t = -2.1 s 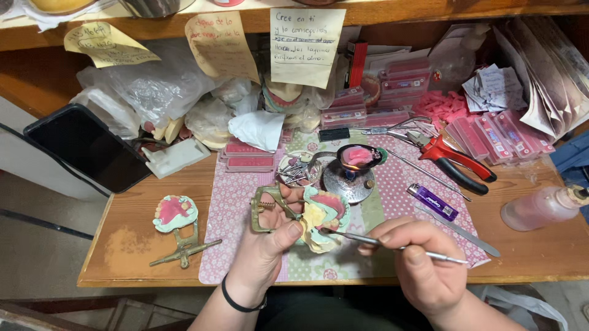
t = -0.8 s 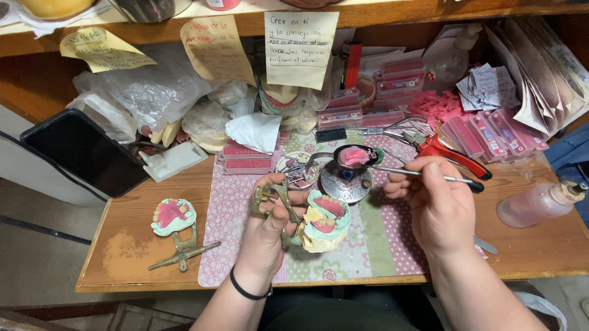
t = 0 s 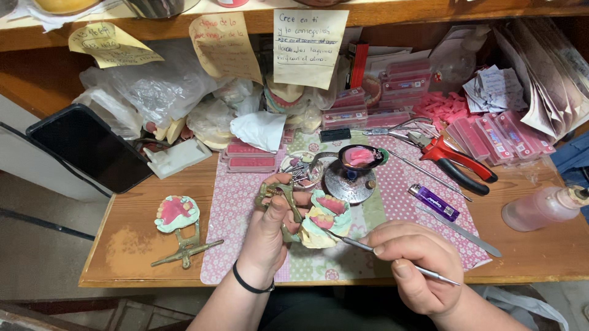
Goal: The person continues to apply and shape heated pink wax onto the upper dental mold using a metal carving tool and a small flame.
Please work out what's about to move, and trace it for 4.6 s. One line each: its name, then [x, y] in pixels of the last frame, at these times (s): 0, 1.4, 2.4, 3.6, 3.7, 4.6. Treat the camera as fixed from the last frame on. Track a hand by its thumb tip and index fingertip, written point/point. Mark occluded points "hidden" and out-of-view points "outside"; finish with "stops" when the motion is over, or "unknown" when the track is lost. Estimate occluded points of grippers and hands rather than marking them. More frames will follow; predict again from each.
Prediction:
green dental mold on brass articulator: [318, 219] [318, 224] [319, 227] [320, 242] stops
metal wax spatula: [391, 257] [393, 230] [410, 249] [399, 209] [398, 212] [412, 243]
left hand: [278, 201]/[288, 181] [290, 197]/[290, 189] [281, 197]/[293, 191] [288, 195]/[307, 197] stops
right hand: [399, 264]/[380, 254] [406, 232]/[386, 225] [414, 258]/[400, 251] [406, 197]/[392, 207] [404, 201]/[392, 208] [416, 246]/[402, 242]

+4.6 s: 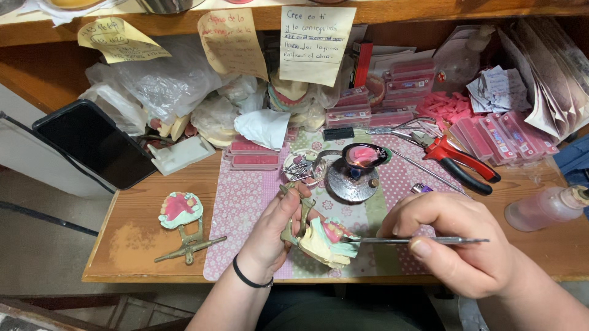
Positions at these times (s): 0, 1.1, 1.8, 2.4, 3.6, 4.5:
metal wax spatula: [414, 241] [392, 266] [377, 214] [384, 227] [430, 199] [431, 220]
left hand: [292, 192]/[308, 193] [286, 192]/[304, 193] [275, 195]/[307, 185] [294, 202]/[329, 197] [325, 266]/[330, 226] [331, 265]/[330, 226]
right hand: [418, 244]/[404, 240] [396, 286]/[375, 262] [338, 258]/[368, 235] [336, 283]/[374, 258] [426, 206]/[410, 181] [442, 217]/[424, 214]

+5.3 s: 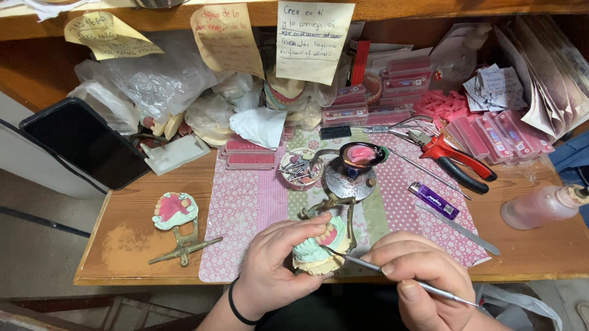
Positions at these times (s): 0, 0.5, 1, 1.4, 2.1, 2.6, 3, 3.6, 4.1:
metal wax spatula: [403, 277] [422, 251] [415, 166] [413, 209] [405, 238] [425, 162] [422, 167] [402, 242] [428, 214]
left hand: [324, 268]/[325, 228] [333, 269]/[325, 227] [331, 269]/[327, 222] [331, 266]/[328, 220] [329, 269]/[326, 222] [325, 270]/[326, 223] [319, 268]/[321, 222] [314, 268]/[323, 227] [311, 267]/[322, 226]
right hand: [407, 289]/[388, 273] [425, 258]/[408, 250] [432, 160]/[418, 161] [432, 201]/[412, 203] [415, 238]/[398, 234] [440, 155]/[424, 155] [442, 160]/[422, 161] [414, 241]/[396, 239] [437, 209]/[420, 214]

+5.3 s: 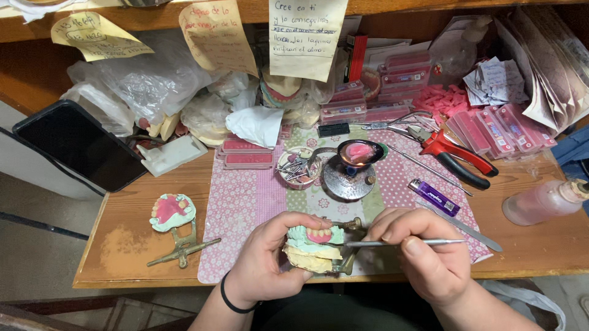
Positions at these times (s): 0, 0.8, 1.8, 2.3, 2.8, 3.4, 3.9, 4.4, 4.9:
metal wax spatula: [396, 243] [435, 170] [387, 240] [397, 250] [385, 234] [387, 238] [389, 245] [433, 169] [430, 166]
right hand: [409, 242]/[388, 242] [447, 159]/[427, 162] [405, 238]/[384, 238] [409, 253]/[390, 249] [401, 231]/[384, 231] [404, 233]/[387, 236] [403, 247]/[384, 246] [452, 160]/[431, 162] [448, 157]/[424, 159]

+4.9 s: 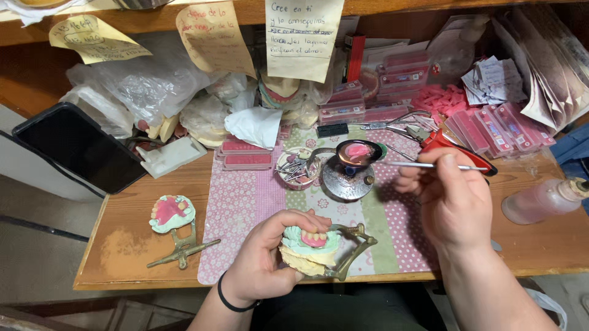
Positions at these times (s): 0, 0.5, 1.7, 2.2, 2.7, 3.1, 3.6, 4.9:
green dental mold on brass articulator: [315, 251] [315, 255] [313, 250] [311, 243] [306, 246] [301, 244] stops
metal wax spatula: [428, 165] [385, 225] [457, 184] [436, 194] [400, 194] [394, 164] [416, 200] [411, 213]
round metal alcohol burner: [348, 178] [348, 178] [348, 178] [348, 178] [348, 178] [352, 178] [355, 190] [355, 190]
left hand: [296, 268]/[313, 232] [314, 274]/[315, 238] [297, 269]/[311, 231] [303, 264]/[305, 228] [302, 266]/[301, 233] [297, 266]/[296, 230] [297, 263]/[293, 227] [299, 260]/[296, 230]
right hand: [446, 156]/[423, 158] [400, 210]/[381, 222] [470, 176]/[435, 173] [425, 195]/[423, 184] [414, 202]/[404, 184] [396, 158]/[392, 160] [422, 191]/[401, 185] [399, 226]/[396, 212]

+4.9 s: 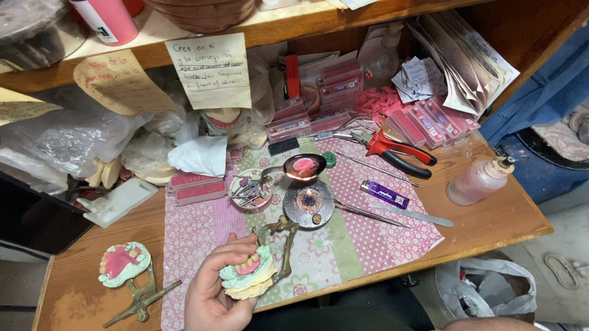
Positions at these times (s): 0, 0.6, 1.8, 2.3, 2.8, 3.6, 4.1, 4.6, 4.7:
green dental mold on brass articulator: [254, 268] [250, 271] [245, 269] [245, 271] [245, 267] [241, 265] [239, 273] stops
long thin metal carver: [376, 169] [366, 164] [427, 194] [433, 195] [409, 182] [396, 227] [314, 261] [313, 290] [302, 298]
left hand: [255, 288]/[246, 259] [249, 307]/[242, 262] [243, 295]/[235, 264] [247, 292]/[235, 264] [249, 287]/[235, 260] [237, 291]/[233, 258] [231, 296]/[233, 268] stops
right hand: [328, 241]/[326, 227] [388, 177]/[382, 168] [402, 190]/[398, 184] [414, 189]/[399, 193] [400, 187]/[426, 148] [374, 224]/[374, 212] [285, 266]/[294, 261] [279, 282]/[285, 278] [272, 284]/[275, 282]

